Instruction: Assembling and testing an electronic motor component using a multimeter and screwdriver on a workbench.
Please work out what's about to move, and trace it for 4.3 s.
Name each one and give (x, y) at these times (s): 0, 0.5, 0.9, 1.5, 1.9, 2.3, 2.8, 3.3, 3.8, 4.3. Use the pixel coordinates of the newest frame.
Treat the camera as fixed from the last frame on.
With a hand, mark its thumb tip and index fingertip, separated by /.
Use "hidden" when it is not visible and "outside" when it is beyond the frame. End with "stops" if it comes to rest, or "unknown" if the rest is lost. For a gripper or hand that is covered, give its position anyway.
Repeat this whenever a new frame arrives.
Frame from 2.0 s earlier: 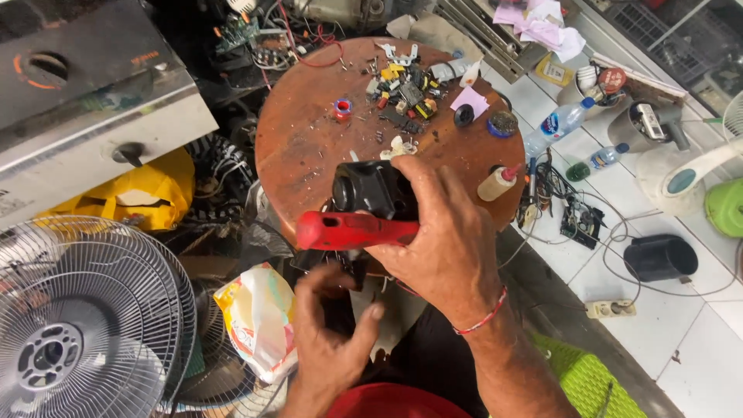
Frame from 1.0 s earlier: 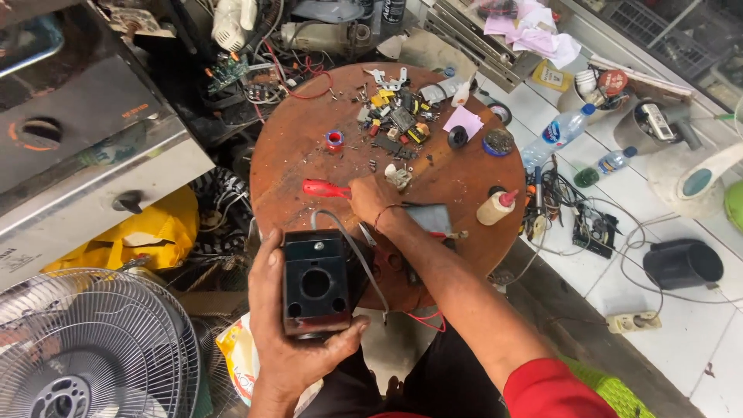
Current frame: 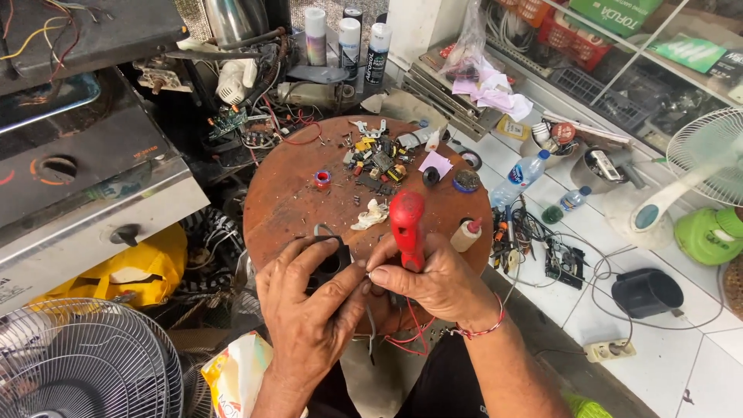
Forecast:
red-handled screwdriver: (409, 238) (398, 222) (396, 243) (515, 224) (589, 311) (577, 297) (584, 310) (569, 284) (577, 261) (522, 300)
black fan motor assembly with housing: (325, 269) (326, 272) (326, 274) (322, 274) (326, 272) (326, 272) (326, 271) (323, 269) (317, 272) (309, 283)
left hand: (365, 281)/(363, 264) (367, 283)/(360, 274) (367, 281)/(356, 272) (363, 284)/(356, 278) (363, 282)/(360, 278) (366, 281)/(363, 278) (369, 284)/(362, 277) (365, 281)/(359, 278) (356, 274)/(346, 271) (325, 275)/(316, 271)
right hand: (372, 272)/(369, 272) (403, 264)/(384, 254) (369, 280)/(371, 272) (464, 273)/(448, 252) (523, 315)/(531, 278) (501, 302)/(507, 270) (473, 304)/(484, 276) (473, 286)/(474, 263) (477, 259)/(473, 245) (466, 297)/(465, 289)

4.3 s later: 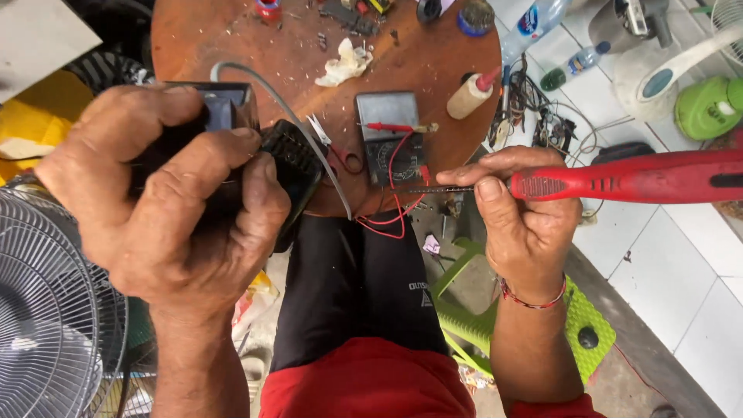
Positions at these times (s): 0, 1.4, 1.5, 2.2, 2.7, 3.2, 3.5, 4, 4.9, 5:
red-handled screwdriver: (575, 182) (318, 128) stops
black fan motor assembly with housing: (226, 157) (249, 171) (259, 176) (252, 189) (224, 213) (231, 233) (242, 269) (220, 323) (248, 300) (251, 297)
left hand: (256, 142)/(240, 133) (280, 178)/(273, 161) (297, 177)/(294, 168) (282, 180)/(287, 173) (239, 188)/(234, 184) (268, 219)/(185, 220) (309, 276)/(228, 289) (289, 329)/(228, 361) (333, 338)/(299, 307) (338, 337)/(302, 304)
right hand: (488, 177)/(486, 166) (364, 294)/(367, 283) (363, 305)/(370, 295) (360, 309)/(374, 315) (359, 301)/(364, 303) (371, 302)/(377, 306) (394, 294)/(395, 298) (363, 292)/(354, 297) (331, 338)/(326, 327) (330, 336)/(326, 323)

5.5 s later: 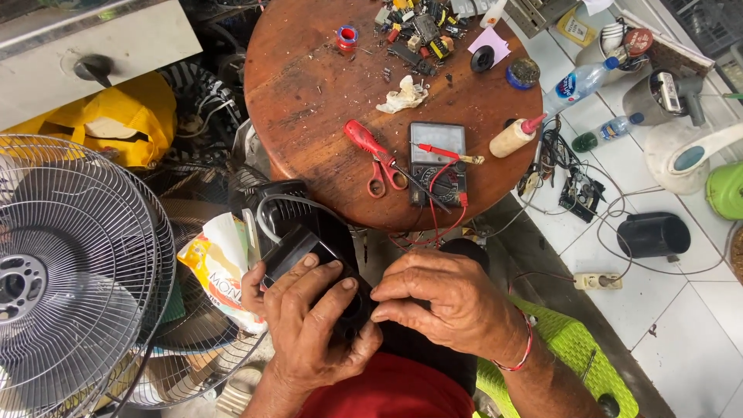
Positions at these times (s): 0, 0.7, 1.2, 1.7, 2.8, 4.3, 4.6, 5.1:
red-handled screwdriver: (373, 145) (374, 145) (553, 162) (559, 319) (482, 313) (500, 308) (501, 301) (497, 299)
black fan motor assembly with housing: (309, 267) (311, 267) (311, 259) (312, 255) (305, 242) stops
left hand: (375, 321)/(352, 286) (380, 305)/(326, 281) (378, 299)/(331, 279) (380, 295)/(338, 273) (381, 289)/(346, 268) (384, 282)/(348, 260) (378, 292)/(348, 259) (383, 280)/(347, 256)
right hand: (371, 312)/(374, 295) (390, 173)/(402, 160) (486, 207)/(497, 174) (460, 317)/(481, 272) (388, 287)/(376, 272) (397, 286)/(384, 260) (378, 289)/(377, 256) (395, 279)/(381, 265)

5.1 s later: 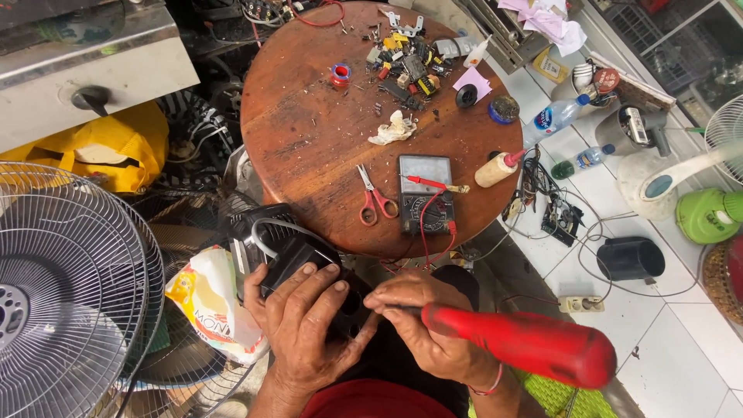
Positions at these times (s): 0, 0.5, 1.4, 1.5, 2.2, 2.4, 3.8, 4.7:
red-handled screwdriver: (488, 332) (492, 321) (567, 344) (583, 344) (389, 295) (397, 289) (458, 328) (476, 325)
left hand: (378, 310)/(343, 288) (381, 313)/(350, 287) (381, 304)/(343, 287) (378, 303)/(339, 287) (358, 304)/(301, 287) (355, 302)/(296, 285) (368, 307)/(323, 290) (365, 315)/(326, 285)
right hand: (390, 311)/(376, 297) (368, 307)/(390, 290) (465, 326)/(459, 309) (493, 322)/(480, 313) (414, 336)/(392, 345) (417, 336)/(391, 336) (375, 310)/(362, 282) (367, 311)/(372, 283)

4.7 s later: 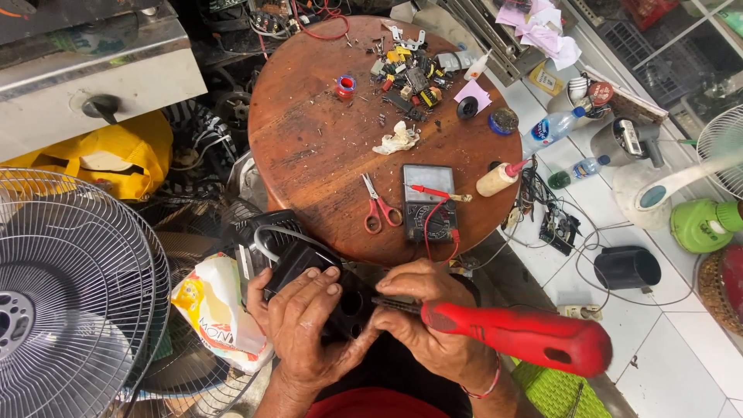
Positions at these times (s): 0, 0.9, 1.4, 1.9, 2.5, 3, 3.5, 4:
left hand: (376, 320)/(338, 291) (385, 305)/(342, 292) stops
right hand: (381, 317)/(385, 289) (498, 358)/(555, 255) (507, 380)/(528, 353) (534, 411)/(547, 331) (491, 376)/(541, 288) (476, 364)/(547, 284) (504, 361)/(602, 286) (514, 363)/(613, 286)

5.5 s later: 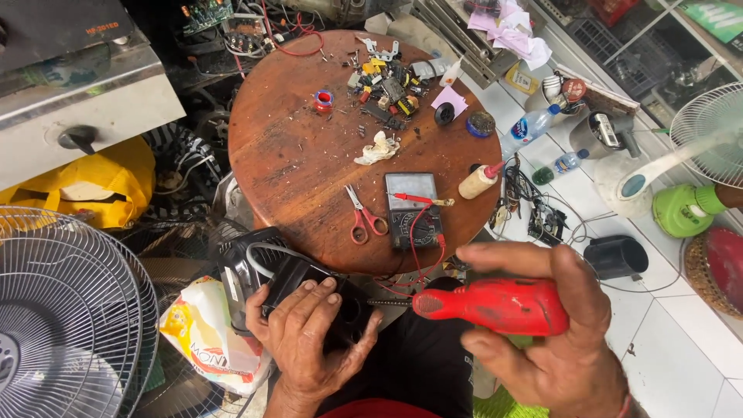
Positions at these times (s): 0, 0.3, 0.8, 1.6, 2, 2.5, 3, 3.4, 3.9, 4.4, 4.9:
red-handled screwdriver: (470, 305) (472, 319) (471, 308) (471, 320) (472, 316) (482, 316) (445, 311) (504, 302) (550, 299) (324, 268) (366, 224)
black fan motor assembly with housing: (297, 287) (299, 288) (296, 286) (297, 287) (298, 287) (297, 284) (299, 280) (306, 288) (302, 292) (291, 293) (311, 275)
left hand: (379, 312)/(338, 300) (380, 314)/(338, 302) (380, 312)/(337, 302) (380, 314)/(338, 300) (380, 312)/(340, 300) (403, 311)/(374, 289) (374, 300)/(372, 278) (366, 316)/(316, 294) (347, 335)/(282, 305) (267, 342)/(314, 341) (276, 300)/(308, 263)
right hand: (474, 340)/(566, 253) (492, 353)/(560, 272) (488, 348)/(540, 270) (523, 356)/(580, 264) (477, 358)/(561, 260) (455, 344)/(554, 268) (404, 322)/(383, 288) (411, 305)/(400, 297) (458, 303)/(439, 295) (319, 342)/(341, 261) (352, 303)/(371, 250)

